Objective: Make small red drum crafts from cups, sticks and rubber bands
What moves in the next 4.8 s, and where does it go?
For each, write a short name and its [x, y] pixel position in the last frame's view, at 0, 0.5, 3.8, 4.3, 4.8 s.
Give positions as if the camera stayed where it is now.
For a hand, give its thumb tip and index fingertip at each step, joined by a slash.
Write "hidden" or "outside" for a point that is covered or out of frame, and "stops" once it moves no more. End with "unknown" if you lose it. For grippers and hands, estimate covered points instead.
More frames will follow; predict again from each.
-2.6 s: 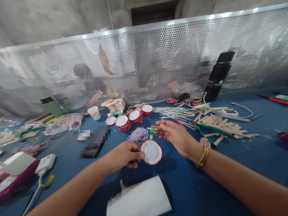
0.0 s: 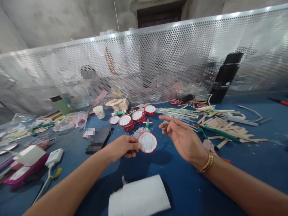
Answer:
red-rimmed white drum piece with green stick: [147, 142] [147, 142] [114, 117] stops
left hand: [145, 146]/[138, 150] [145, 146]/[139, 149] [111, 117]/[109, 119] unknown
right hand: [169, 123]/[170, 132] [174, 119]/[167, 120] [164, 139]/[177, 151] [164, 139]/[177, 151] [156, 152]/[158, 153]

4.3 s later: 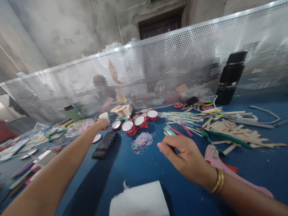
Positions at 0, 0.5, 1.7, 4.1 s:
right hand: [159, 144]/[172, 157] [154, 157]/[155, 158] [166, 133]/[177, 150] unknown

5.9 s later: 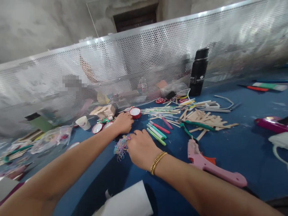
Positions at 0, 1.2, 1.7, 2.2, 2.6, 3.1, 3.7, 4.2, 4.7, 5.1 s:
left hand: [132, 125]/[133, 125] [126, 135]/[131, 132] [110, 152]/[118, 142] [113, 149]/[119, 144] [125, 162]/[124, 138] [126, 153]/[129, 142] [136, 172]/[136, 172] [128, 152]/[129, 144] [126, 160]/[125, 136] [112, 165]/[132, 144]
right hand: [130, 149]/[130, 146] [138, 133]/[137, 135] [138, 141]/[135, 132] [140, 143]/[136, 137] [134, 146]/[131, 136] [137, 133]/[131, 128] [132, 131]/[129, 131] [130, 132]/[127, 132] [127, 139]/[125, 137] [115, 168]/[112, 167]

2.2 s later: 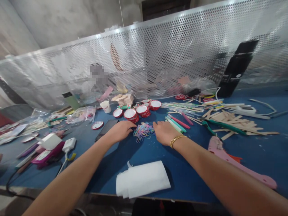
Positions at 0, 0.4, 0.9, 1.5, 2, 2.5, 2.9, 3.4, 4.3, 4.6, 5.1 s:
left hand: [132, 129]/[137, 127] [144, 141]/[144, 122] [146, 134]/[149, 126] [155, 151]/[155, 151] [149, 133]/[150, 127] [150, 136]/[152, 116] [143, 135]/[157, 125] [149, 134]/[154, 132] [143, 135]/[149, 132] [142, 126]/[139, 129] [140, 124]/[143, 120]
right hand: [158, 129]/[153, 124] [152, 131]/[149, 122] [158, 119]/[151, 114] [155, 116]/[151, 116] [153, 116]/[149, 116] [150, 122]/[146, 120] [136, 143]/[133, 142] [118, 168]/[111, 150] [128, 136]/[124, 129] [149, 118]/[152, 122] [149, 124]/[151, 126]

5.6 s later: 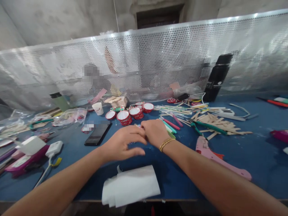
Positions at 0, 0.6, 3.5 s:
red patterned disc: [171, 100] [171, 100] [164, 103]
left hand: [148, 155]/[150, 148] [152, 172]/[163, 166] [153, 172]/[157, 165]
right hand: [142, 129]/[144, 131] [142, 126]/[145, 128] [161, 102]/[162, 101]

